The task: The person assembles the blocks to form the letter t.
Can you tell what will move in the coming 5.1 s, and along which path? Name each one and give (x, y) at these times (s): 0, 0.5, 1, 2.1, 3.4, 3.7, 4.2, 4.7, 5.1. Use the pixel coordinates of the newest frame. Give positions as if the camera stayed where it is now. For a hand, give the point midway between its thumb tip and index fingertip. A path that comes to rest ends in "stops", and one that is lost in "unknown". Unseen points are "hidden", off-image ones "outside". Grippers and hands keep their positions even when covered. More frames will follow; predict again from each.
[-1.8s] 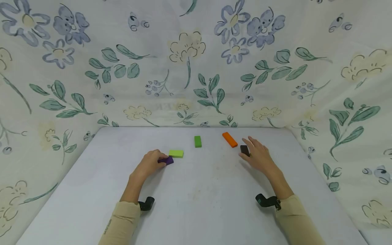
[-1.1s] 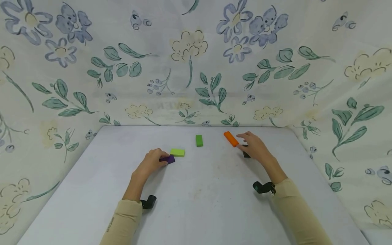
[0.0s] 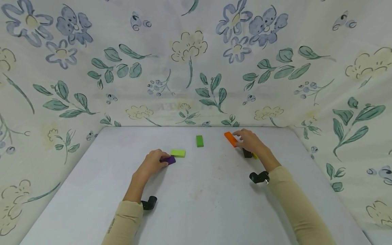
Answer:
orange rectangular block: (232, 139) (231, 138) (231, 139) (229, 139) (231, 140) (230, 142) (228, 143) (225, 146) (224, 148)
right hand: (228, 140) (226, 143) (225, 143) (221, 140) (221, 141) (220, 143) (219, 145) (216, 148) (213, 150)

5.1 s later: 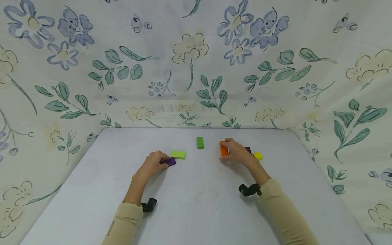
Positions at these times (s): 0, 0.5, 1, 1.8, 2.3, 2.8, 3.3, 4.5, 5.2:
orange rectangular block: (224, 150) (222, 152) (219, 155) (213, 161) stops
right hand: (214, 152) (212, 154) (209, 157) (203, 163) (201, 164) stops

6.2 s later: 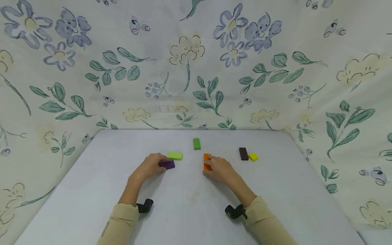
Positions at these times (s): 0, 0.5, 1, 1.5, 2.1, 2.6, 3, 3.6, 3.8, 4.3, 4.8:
purple rectangular block: (167, 165) (174, 162) (179, 157) (183, 155) (188, 154) (193, 152) (195, 152) (198, 151) stops
left hand: (161, 165) (167, 162) (173, 158) (177, 156) (183, 154) (187, 152) (190, 152) (192, 151) stops

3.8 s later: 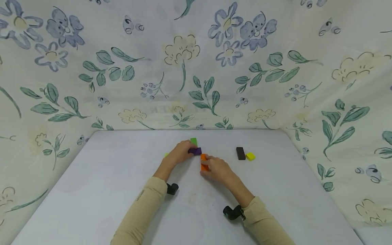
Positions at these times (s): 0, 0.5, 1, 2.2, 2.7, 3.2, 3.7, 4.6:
left hand: (189, 152) (190, 152) (191, 152) (191, 152) (194, 156) (196, 164) stops

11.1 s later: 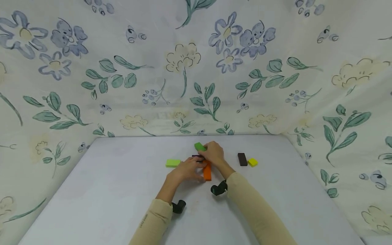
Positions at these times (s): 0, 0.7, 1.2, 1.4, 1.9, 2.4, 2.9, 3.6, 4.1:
darker green rectangular block: (200, 148) (205, 146) (207, 146) (208, 147) (210, 149) (212, 150) (214, 152) (214, 156) (213, 158)
right hand: (196, 150) (200, 149) (203, 149) (204, 149) (207, 151) (209, 152) (211, 154) (212, 158) (211, 159)

